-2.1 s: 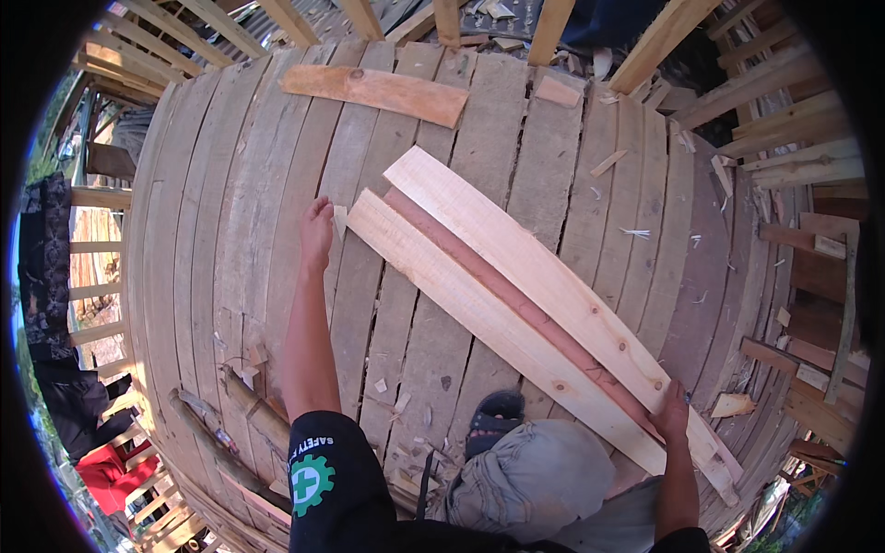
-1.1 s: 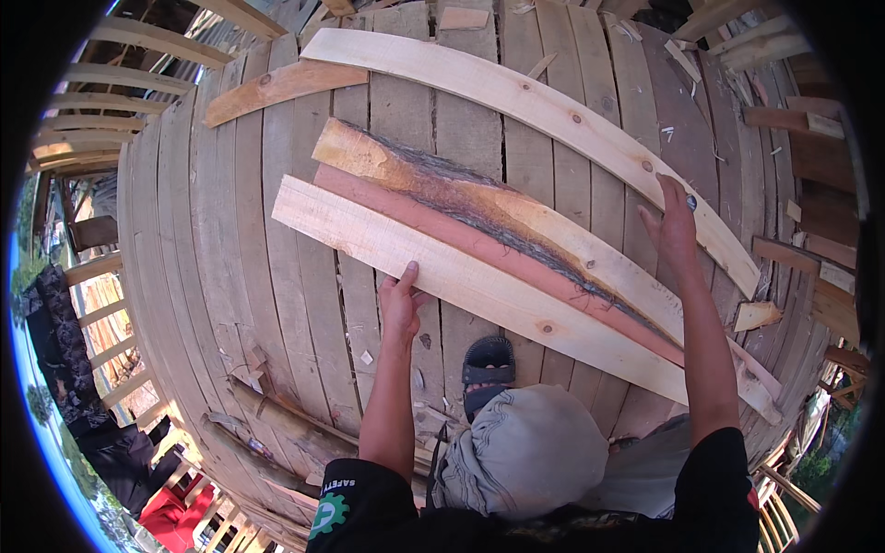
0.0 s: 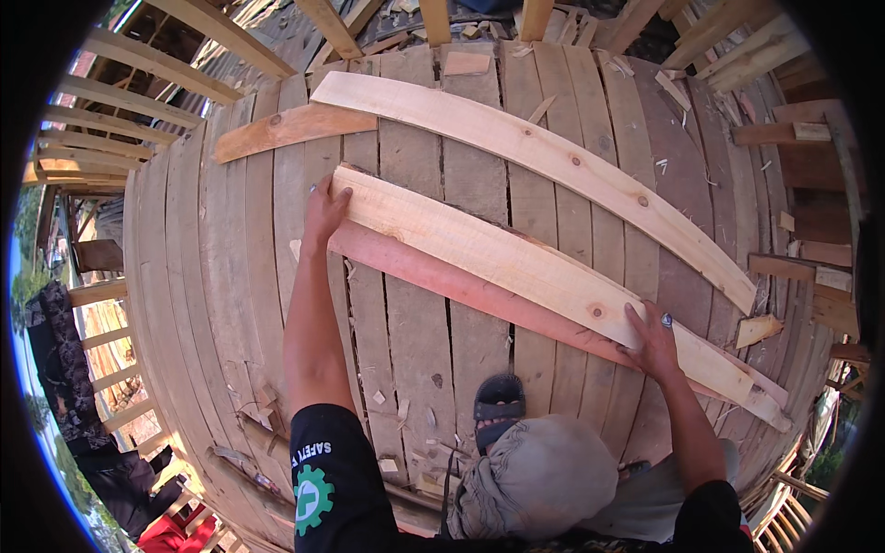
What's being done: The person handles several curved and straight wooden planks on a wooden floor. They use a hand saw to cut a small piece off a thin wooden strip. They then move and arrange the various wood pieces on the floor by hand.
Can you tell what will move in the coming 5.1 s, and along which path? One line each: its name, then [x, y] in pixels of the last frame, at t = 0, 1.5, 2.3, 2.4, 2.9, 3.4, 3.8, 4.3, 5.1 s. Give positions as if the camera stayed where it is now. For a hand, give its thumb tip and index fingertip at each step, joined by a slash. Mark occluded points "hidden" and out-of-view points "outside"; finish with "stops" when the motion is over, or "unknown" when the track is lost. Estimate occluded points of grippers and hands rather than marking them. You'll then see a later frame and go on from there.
straight pale wooden plank: [523, 272] [590, 310] [676, 340] [685, 344] [685, 344] [698, 327] [702, 332] [683, 340] [681, 333]
hand saw with dark handle: hidden [704, 479] [704, 479] [704, 479] [704, 479] [700, 480] [700, 479] [713, 492] [709, 512]
left hand: [348, 187]/[333, 172] [325, 176]/[312, 171] [640, 261]/[672, 237] [692, 270]/[722, 252] [817, 275]/[834, 253] [706, 375]/[726, 344] stops
right hand: [624, 350]/[630, 305] [646, 352]/[659, 318] [704, 413]/[713, 406] [688, 447]/[694, 445] [653, 489]/[664, 488] [647, 484]/[656, 481] [649, 483]/[653, 481] [673, 497]/[673, 499] [679, 527]/[675, 529]

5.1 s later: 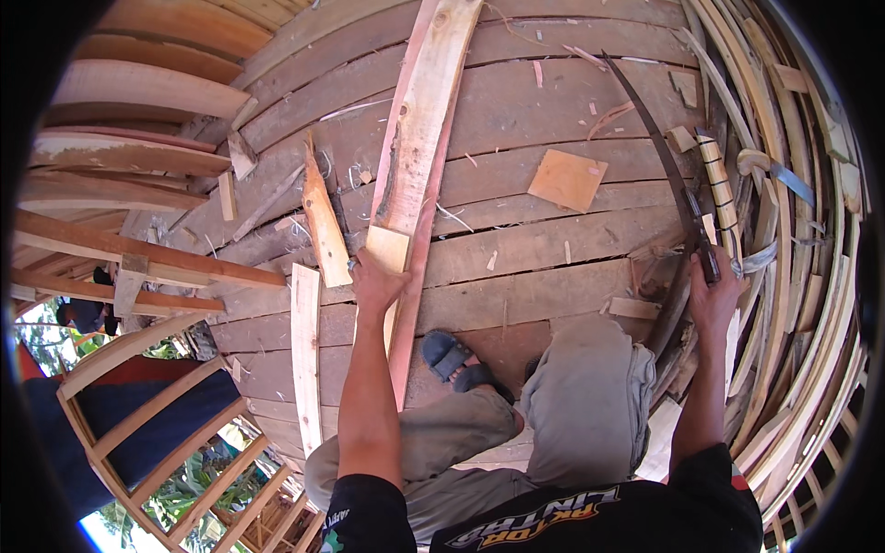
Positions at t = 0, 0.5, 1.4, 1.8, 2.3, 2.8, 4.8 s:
straight pale wooden plank: [384, 318] [386, 313] [357, 333] [358, 327] [355, 327] [351, 336] [225, 340]
bark-edged wooden plank: [409, 180] [409, 180] [409, 180] [409, 180] [409, 180] [409, 180] [374, 283]
hand saw with dark handle: [678, 187] [466, 224] [443, 250] [442, 254] [416, 241] [430, 256] [568, 153]
left hand: [406, 276]/[367, 254] [407, 275]/[366, 254] [410, 276]/[367, 253] [410, 274]/[368, 252] [411, 271]/[369, 248] [411, 274]/[365, 249] [415, 316]/[365, 294]
right hand: [698, 254]/[703, 253] [552, 288]/[572, 283] [544, 289]/[563, 286] [536, 296]/[554, 295] [503, 280]/[523, 279] [527, 292]/[548, 292] [658, 242]/[662, 262]

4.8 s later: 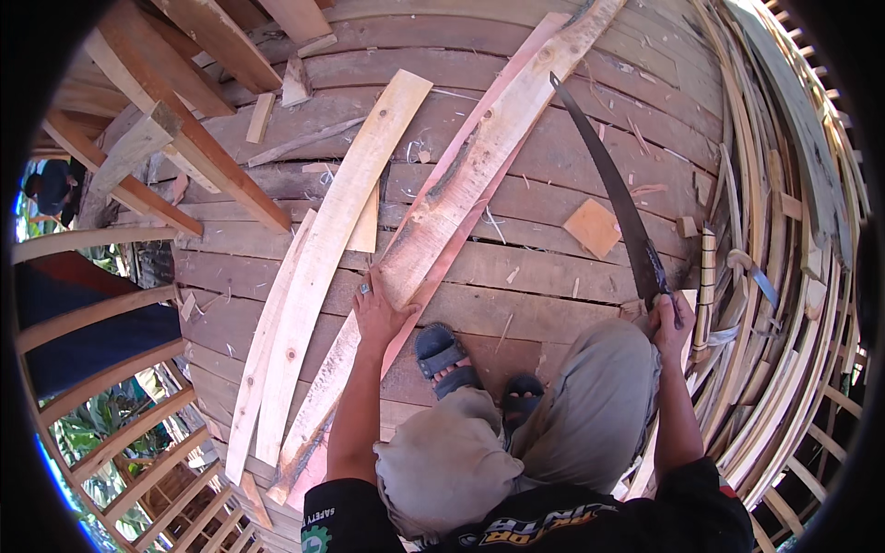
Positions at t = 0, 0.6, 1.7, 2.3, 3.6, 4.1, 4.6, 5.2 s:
bark-edged wooden plank: [412, 256] [365, 242] [348, 297] [355, 276] stops
hand saw with dark handle: [622, 205] [583, 180] [473, 366] [478, 359] [487, 371] [444, 354] [468, 353] [493, 370]
left hand: [415, 306]/[373, 268] [328, 348]/[278, 301] [388, 330]/[304, 259] [383, 295]/[324, 255] stops
right hand: [663, 294]/[661, 310] [659, 318]/[668, 331] [575, 445]/[592, 440] [579, 455]/[598, 447] [575, 457]/[595, 453] [538, 444]/[562, 442] [565, 446]/[587, 444] [569, 453]/[589, 452]

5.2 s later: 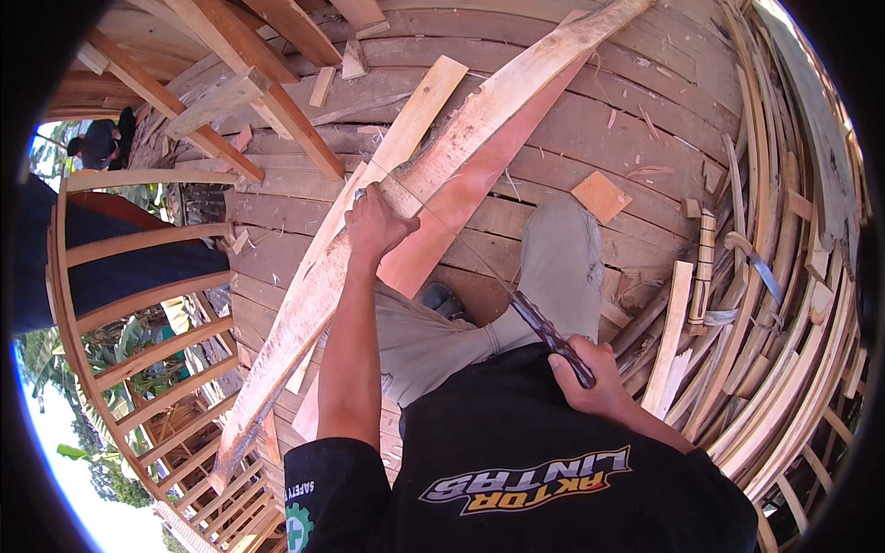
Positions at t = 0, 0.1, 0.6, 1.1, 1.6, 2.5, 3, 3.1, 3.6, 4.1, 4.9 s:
bark-edged wooden plank: [394, 198] [400, 195] [399, 192] [401, 192] [399, 197] [400, 194] [401, 195] [405, 190] stops
hand saw with dark handle: [484, 263] [437, 212] [420, 194] [437, 213] [466, 247] [484, 263] [492, 268] [467, 231] [444, 202] [437, 183] [436, 185]
left hand: [414, 221]/[375, 192] [415, 219]/[379, 189] [417, 216]/[379, 186] [419, 217]/[380, 188] [416, 219]/[380, 188] [414, 222]/[380, 193] [415, 217]/[381, 186] [418, 215]/[384, 183] [422, 210]/[389, 177] stops
right hand: [538, 343]/[556, 351] [501, 305]/[520, 312] [477, 275]/[498, 283] [493, 288]/[513, 298] [520, 321]/[536, 326] [544, 352]/[560, 359] [547, 353]/[561, 360] [521, 318]/[537, 327] [500, 286]/[517, 294] [493, 268]/[508, 278] [494, 276]/[508, 283]

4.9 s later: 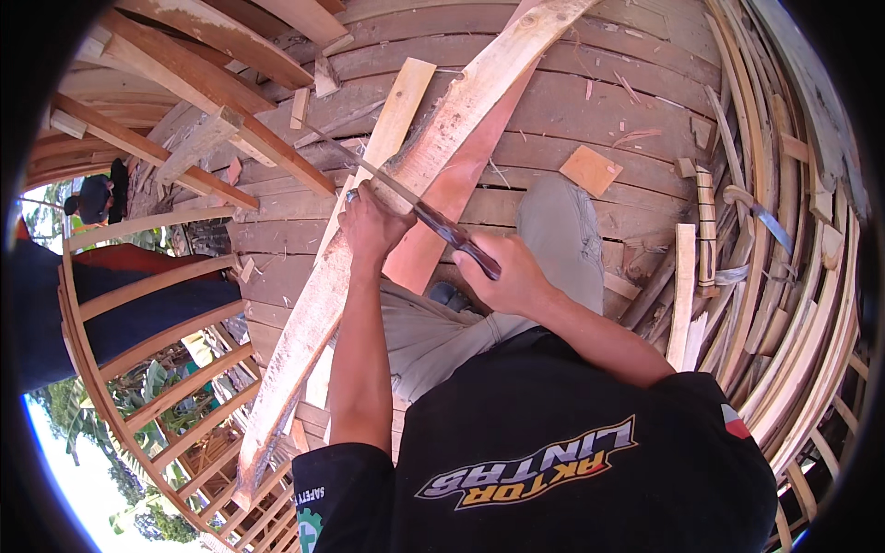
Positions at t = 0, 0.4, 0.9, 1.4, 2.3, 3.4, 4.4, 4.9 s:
hand saw with dark handle: [404, 194] [421, 209] [406, 190] [422, 203] [433, 218] [485, 257] [431, 201] [438, 209]
right hand: [476, 271]/[493, 276] [492, 286]/[511, 293] [473, 259]/[491, 266] [492, 275]/[509, 280] [515, 300]/[531, 305] [548, 332]/[560, 334] [511, 286]/[526, 292] [516, 296]/[535, 302]

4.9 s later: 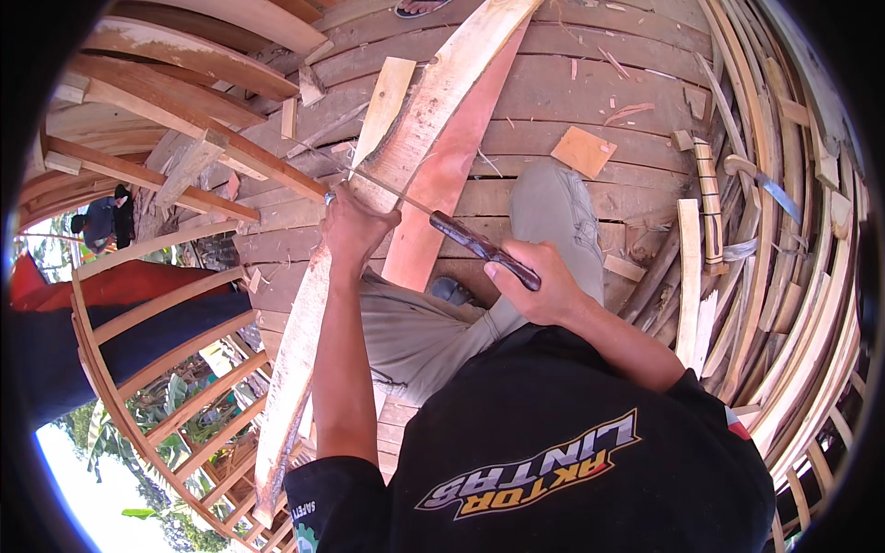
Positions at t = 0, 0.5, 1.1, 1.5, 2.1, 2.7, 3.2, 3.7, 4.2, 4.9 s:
bark-edged wooden plank: [372, 195] [366, 198] [366, 197] [370, 201] [374, 194] [368, 204] [364, 198] [362, 195] [366, 195] [339, 197]
hand saw with dark handle: [418, 206] [448, 232] [509, 269] [508, 272] [391, 189] [420, 224] [459, 248] [454, 243] [389, 213] [465, 220]
left hand: [393, 216]/[349, 191] [393, 220]/[341, 189] [391, 221]/[344, 195] [392, 222]/[344, 196] [402, 213]/[353, 188] [393, 222]/[345, 196] [390, 218]/[335, 188] [388, 214]/[334, 186] [392, 211]/[344, 189] [367, 216]/[324, 192]
right hand: [505, 288]/[526, 293] [533, 312]/[550, 313] [594, 355]/[604, 356] [590, 357]/[600, 355] [494, 286]/[509, 288] [499, 296]/[516, 300] [535, 327]/[553, 331] [532, 325]/[551, 327] [459, 274]/[484, 279] [546, 304]/[564, 313]

